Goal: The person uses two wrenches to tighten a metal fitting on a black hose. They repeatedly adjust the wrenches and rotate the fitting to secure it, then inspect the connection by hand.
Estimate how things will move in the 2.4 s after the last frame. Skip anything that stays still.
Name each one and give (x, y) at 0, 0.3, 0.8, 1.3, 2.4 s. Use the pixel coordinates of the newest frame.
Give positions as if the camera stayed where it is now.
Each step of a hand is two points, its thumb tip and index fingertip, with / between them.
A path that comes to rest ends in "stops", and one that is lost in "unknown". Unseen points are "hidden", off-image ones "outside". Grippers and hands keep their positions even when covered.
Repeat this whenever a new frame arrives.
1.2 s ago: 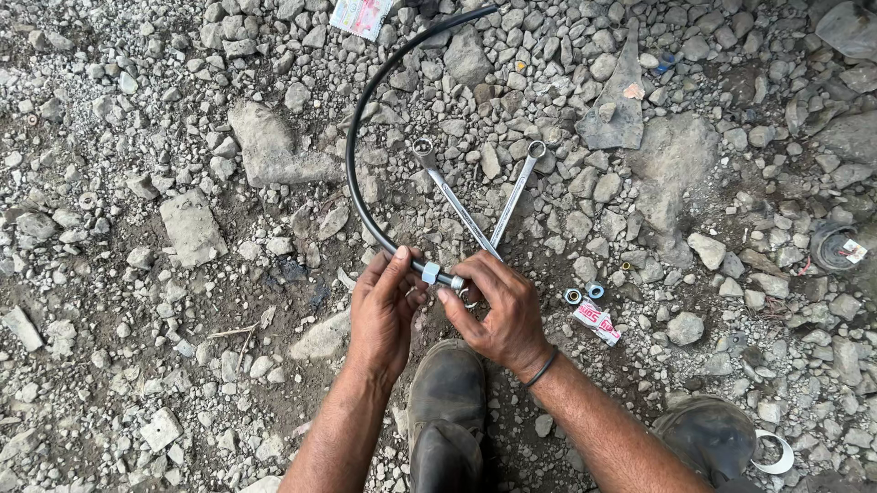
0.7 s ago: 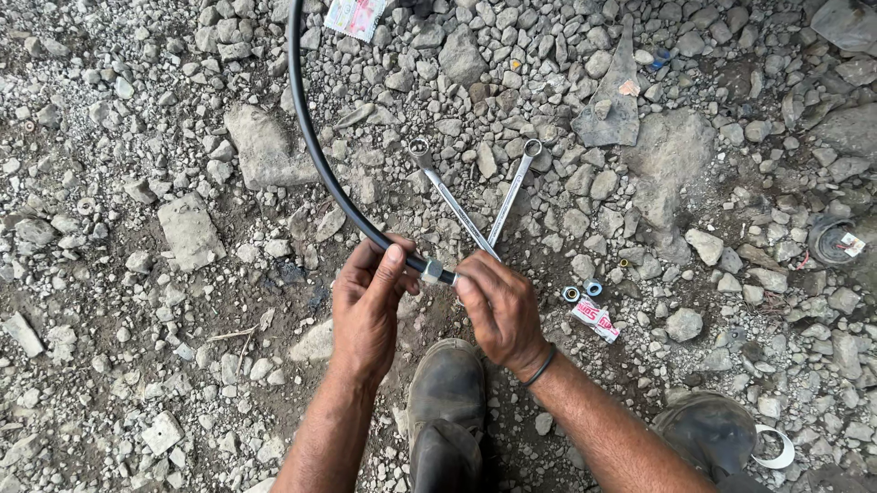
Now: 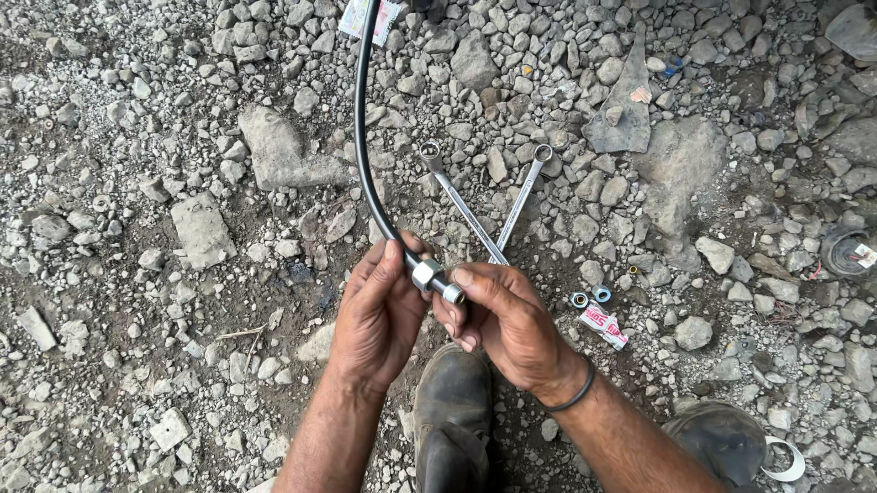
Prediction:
black hose with metal nut: (360, 144) (350, 139) (278, 139) (285, 147) (381, 199)
small metal sleeve fitting: (452, 294) (451, 300) (459, 276) (455, 270) (469, 313)
left hand: (389, 248)/(413, 248) (384, 249)/(408, 247) (382, 247)/(394, 235) (386, 242)/(394, 234) (437, 293)/(437, 287)
right hand: (464, 272)/(437, 297) (463, 273)/(435, 302) (468, 257)/(451, 272) (462, 256)/(447, 254) (482, 293)/(490, 288)

